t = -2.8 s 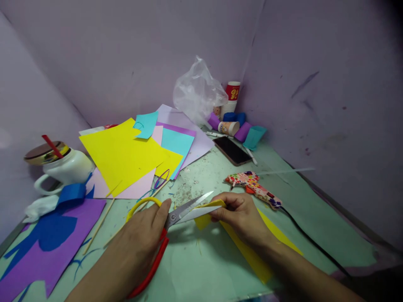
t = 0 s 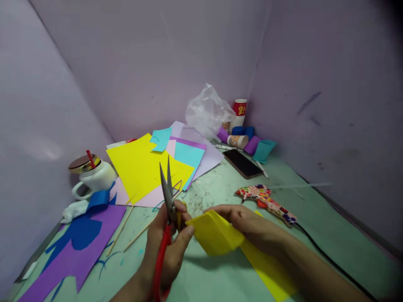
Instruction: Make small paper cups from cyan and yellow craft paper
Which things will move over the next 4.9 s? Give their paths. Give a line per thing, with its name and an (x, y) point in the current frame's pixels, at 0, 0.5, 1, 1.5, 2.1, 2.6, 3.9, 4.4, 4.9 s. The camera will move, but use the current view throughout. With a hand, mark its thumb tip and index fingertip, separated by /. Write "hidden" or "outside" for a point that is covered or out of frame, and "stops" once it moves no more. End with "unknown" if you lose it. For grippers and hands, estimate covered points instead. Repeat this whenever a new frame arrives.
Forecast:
red and yellow handled scissors: (171, 213) (179, 217) (186, 220) (191, 222) (192, 222) (191, 224) (190, 226) (189, 224) (192, 227)
yellow paper cup body: (214, 233) (211, 229) (227, 213) (226, 217) (225, 218) (226, 219) (224, 222) stops
right hand: (226, 223)/(203, 217) (207, 233)/(206, 229) (224, 211)/(224, 212) (221, 219)/(220, 219) (220, 221)/(219, 221) (220, 222)/(220, 223) (217, 222)/(217, 221) (215, 222)/(215, 224) (215, 223)/(213, 222)

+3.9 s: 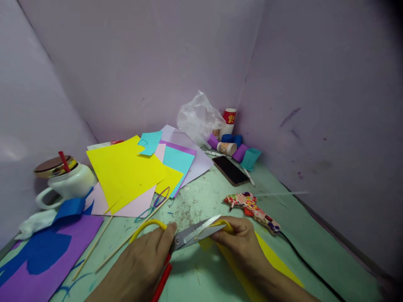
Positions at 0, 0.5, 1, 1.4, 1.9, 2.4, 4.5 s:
red and yellow handled scissors: (176, 242) (175, 240) (178, 242) (179, 243) (179, 242) (181, 241) (112, 213)
yellow paper cup body: (212, 234) (210, 233) (210, 236) (210, 236) (208, 237) (206, 240) (197, 232)
left hand: (158, 249)/(178, 225) (156, 246)/(176, 224) (157, 251)/(177, 226) (155, 254)/(178, 230) (156, 255)/(178, 232) (159, 253)/(178, 228) (184, 231)/(188, 220)
right hand: (206, 235)/(205, 234) (203, 234)/(203, 236) (203, 236)/(201, 234) (202, 233)/(201, 235) (202, 232)/(205, 239) (201, 237)/(197, 236) (203, 220)/(188, 229)

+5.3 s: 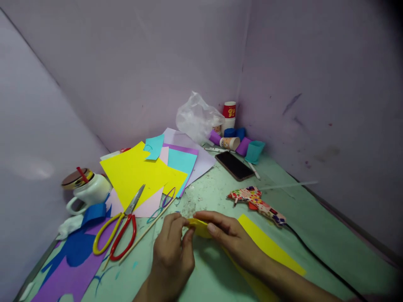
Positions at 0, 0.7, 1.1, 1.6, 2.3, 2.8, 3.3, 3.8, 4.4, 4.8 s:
yellow paper cup body: (200, 227) (201, 220) (204, 220) (206, 220) (212, 217) (210, 223) (210, 237) (207, 237) (208, 218) (207, 218)
left hand: (187, 228)/(191, 223) (182, 231)/(190, 228) (184, 233)/(195, 235) (192, 236)/(197, 239) (191, 238)/(191, 230) (190, 243)/(190, 230) (197, 258)/(194, 229) (192, 243)/(187, 239) (194, 245)/(195, 244) (196, 232)/(190, 247)
right hand: (205, 225)/(194, 216) (208, 226)/(207, 222) (205, 225)/(206, 232) (207, 231)/(209, 239) (213, 218)/(206, 223) (215, 239)/(208, 232) unknown

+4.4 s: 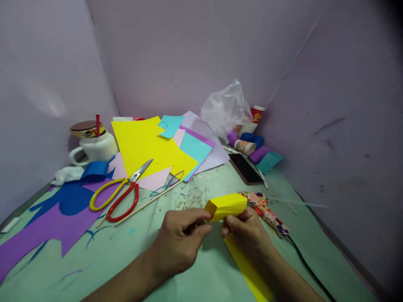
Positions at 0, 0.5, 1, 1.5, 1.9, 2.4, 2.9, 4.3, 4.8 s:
yellow paper cup body: (225, 206) (221, 206) (223, 211) (218, 228) (221, 220) (235, 231) (267, 234) (262, 244) (257, 242)
left hand: (209, 227)/(209, 227) (208, 216)/(198, 228) (210, 217)/(198, 213) (212, 222)/(207, 233) (212, 217)/(201, 230) (219, 216)/(215, 230) (242, 229)/(243, 244) (232, 265)/(235, 268) unknown
right hand: (223, 220)/(217, 217) (219, 210)/(214, 215) (225, 221)/(226, 201) (219, 220)/(219, 214) (238, 218)/(225, 203) (239, 299)/(257, 189) (255, 253)/(268, 201) (254, 263)/(250, 226) (257, 257)/(247, 227)

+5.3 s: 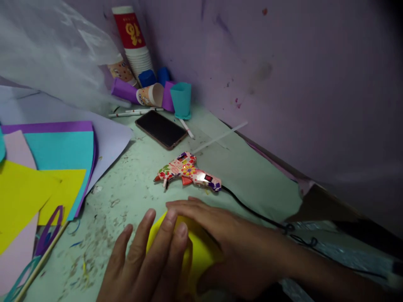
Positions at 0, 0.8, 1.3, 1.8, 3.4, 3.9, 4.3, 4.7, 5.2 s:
yellow paper cup body: (189, 252) (191, 262) (181, 264) hidden (168, 259) (182, 252) (156, 276) outside outside
flat yellow paper strip: outside outside (208, 272) (150, 230) (107, 264) (129, 281) stops
right hand: (189, 282)/(164, 218) (219, 245)/(207, 213) (226, 256)/(213, 236) (187, 268)/(173, 240) (192, 273)/(160, 242) (195, 277)/(175, 247) unknown

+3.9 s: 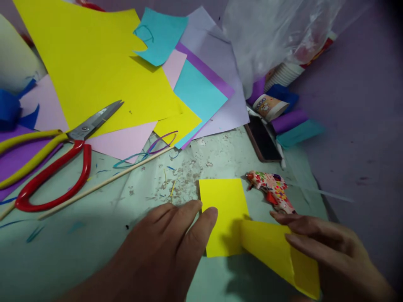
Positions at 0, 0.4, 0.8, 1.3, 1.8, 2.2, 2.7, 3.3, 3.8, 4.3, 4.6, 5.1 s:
yellow paper cup body: (280, 253) (258, 252) (228, 251) (219, 267) (209, 238) (212, 231) (214, 241) (206, 235) (209, 237) (211, 235) (212, 234) (223, 226)
left hand: (189, 243)/(214, 216) (217, 268)/(214, 218) (218, 282)/(226, 239) (213, 266)/(209, 262) (194, 229)/(192, 218) (217, 264)/(207, 182) (212, 248)/(237, 257) (202, 228)/(192, 260) (204, 229)/(194, 255) (213, 218)/(198, 225) (216, 223)/(202, 227) unknown

